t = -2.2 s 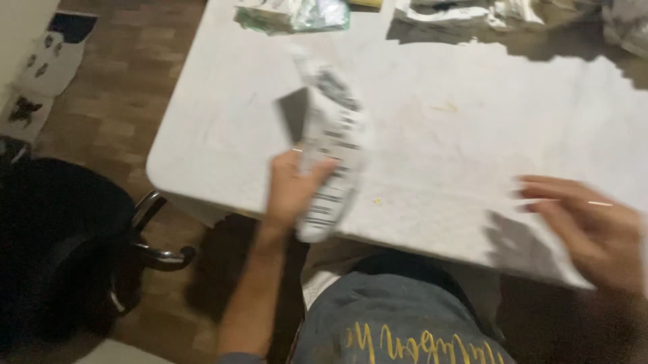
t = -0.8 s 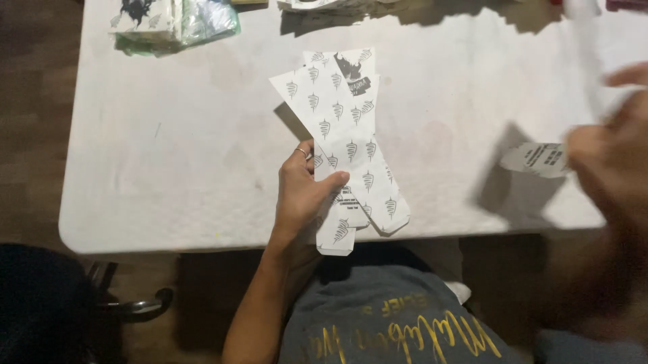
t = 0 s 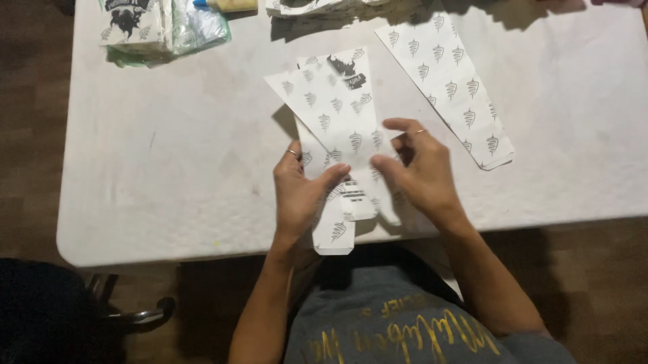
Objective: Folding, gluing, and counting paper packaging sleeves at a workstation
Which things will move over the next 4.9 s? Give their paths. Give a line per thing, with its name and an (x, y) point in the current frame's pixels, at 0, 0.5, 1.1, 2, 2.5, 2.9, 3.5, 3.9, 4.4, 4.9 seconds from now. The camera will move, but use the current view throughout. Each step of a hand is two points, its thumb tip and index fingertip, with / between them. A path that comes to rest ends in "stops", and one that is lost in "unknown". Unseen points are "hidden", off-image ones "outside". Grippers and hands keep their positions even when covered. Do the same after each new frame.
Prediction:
white patterned paper sleeve: (451, 89) (451, 89) (451, 89) (458, 89) (473, 120) (481, 123) (479, 122) (471, 123) stops
white patterned paper sleeve: (342, 136) (411, 123) stops
white patterned paper sleeve: (354, 121) (335, 133) (353, 142) stops
white patterned paper sleeve: (322, 172) (328, 174) (289, 145) (282, 146) stops
left hand: (360, 171)/(329, 145) (352, 161)/(335, 150) (292, 146)/(271, 119) (453, 217)/(450, 179) (490, 215)/(493, 208) (486, 210)/(489, 208) (490, 214)/(476, 214) (482, 211)/(482, 206) (432, 212)/(440, 195) (441, 217)/(438, 205)
right hand: (373, 163)/(389, 125) (350, 194)/(364, 152) (372, 183)/(392, 135) (488, 144)/(505, 140) (501, 192)/(507, 189) (505, 221)/(503, 214) (500, 211)/(504, 211) (493, 210)/(498, 200) (497, 215)/(494, 197) (466, 207)/(454, 204)

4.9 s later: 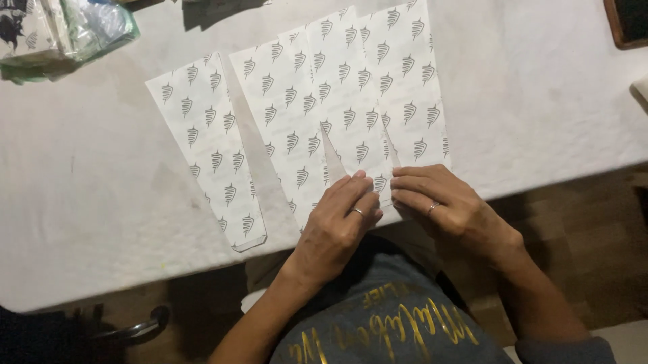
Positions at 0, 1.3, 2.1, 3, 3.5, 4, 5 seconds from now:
left hand: (386, 208)/(381, 195) (375, 207)/(376, 199) (375, 203)/(369, 199) (365, 197)/(369, 197) (312, 238)/(308, 227) (308, 234)/(305, 230) (305, 223)/(301, 227)
right hand: (403, 198)/(392, 195) (390, 203)/(385, 200) (392, 206)/(384, 201) (392, 195)/(389, 192) (346, 226)/(336, 223) (322, 227)/(318, 226) (323, 218)/(328, 218)

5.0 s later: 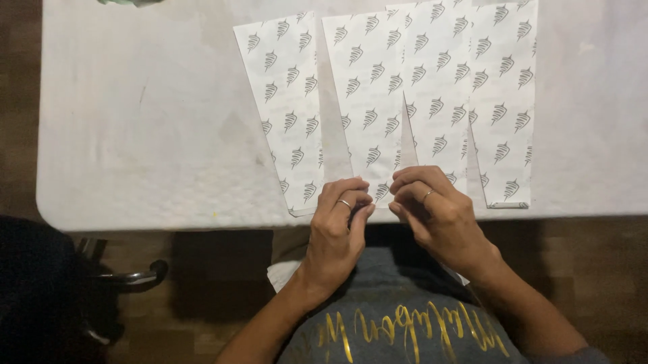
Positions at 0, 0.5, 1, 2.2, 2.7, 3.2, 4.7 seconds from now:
white glue bottle with red label and cap: hidden hidden hidden hidden outside outside (576, 218)
left hand: (371, 201)/(367, 204) (303, 218)/(302, 206) (295, 215)/(293, 208) (295, 206)/(287, 201) (333, 184)/(336, 171) (504, 193)/(503, 194) (503, 194)/(507, 192)
right hand: (390, 200)/(396, 201) (387, 206)/(373, 200) (310, 212)/(306, 209) (324, 200)/(324, 199) outside outside (562, 226)/(606, 224)

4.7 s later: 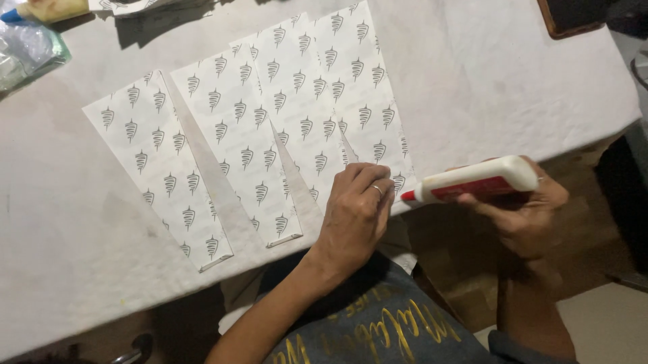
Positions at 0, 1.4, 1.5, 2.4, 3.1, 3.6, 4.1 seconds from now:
white glue bottle with red label and cap: (476, 182) (383, 192) (398, 187) (437, 175) (297, 224) (341, 210) (351, 204)
left hand: (390, 189)/(392, 186) (343, 220)/(338, 200) (344, 218)/(338, 199) (311, 210)/(313, 198) (281, 255)/(274, 220) (279, 241)/(270, 218) (261, 232)/(264, 217)
right hand: (461, 196)/(496, 182) (376, 213)/(394, 184) (388, 207)/(409, 179) (433, 182)/(455, 181) (304, 237)/(314, 212) (349, 223)/(369, 196) (358, 211)/(383, 197)

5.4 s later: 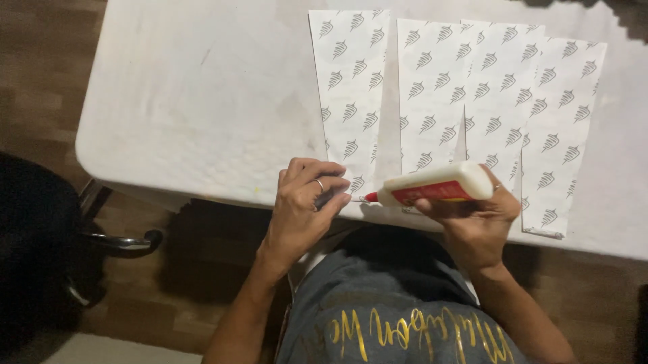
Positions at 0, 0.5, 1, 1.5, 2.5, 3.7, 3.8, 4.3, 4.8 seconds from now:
white patterned paper sleeve: (560, 138) (560, 138) (560, 138) (575, 127) (581, 136) (561, 136) stops
white patterned paper sleeve: (496, 121) (496, 121) (496, 121) (496, 121) (496, 121) (496, 121) (496, 121) (501, 113) (511, 113)
white glue bottle with red label and cap: (433, 187) (430, 184) outside outside stops
left hand: (349, 196)/(347, 187) (333, 186)/(347, 186) (495, 215)/(511, 198) (556, 228)/(567, 215) (563, 234)/(555, 229) (545, 225)/(544, 222) (527, 225)/(546, 226) (494, 206)/(500, 196) (506, 210)/(500, 206)
right hand: (417, 205)/(440, 187) (415, 204)/(434, 185) outside (607, 251)/(581, 226) (616, 269)/(583, 238) (576, 226)/(585, 219) (580, 225)/(589, 217) (532, 209)/(527, 202) (536, 214)/(530, 210)

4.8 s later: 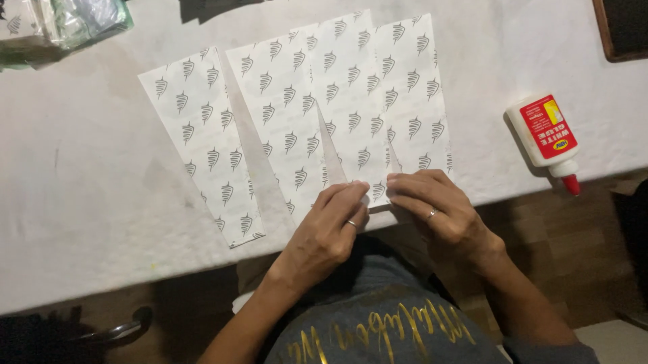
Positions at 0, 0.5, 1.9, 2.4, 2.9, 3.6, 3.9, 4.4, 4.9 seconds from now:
white patterned paper sleeve: (354, 109) (354, 129) stops
left hand: (372, 209)/(367, 205) (369, 223)/(362, 224) (333, 239)/(332, 224) (301, 230)/(295, 223) (299, 234)/(296, 233) (305, 225)/(296, 230) (297, 225)/(292, 222) (254, 248)/(256, 237) (215, 241)/(215, 236)
right hand: (394, 205)/(391, 202) (397, 216)/(399, 214) (381, 222)/(361, 209) (326, 223)/(316, 222) (320, 232)/(320, 228) (319, 223)/(321, 217) (338, 225)/(322, 221) (309, 228)/(292, 215) (235, 231)/(233, 232)

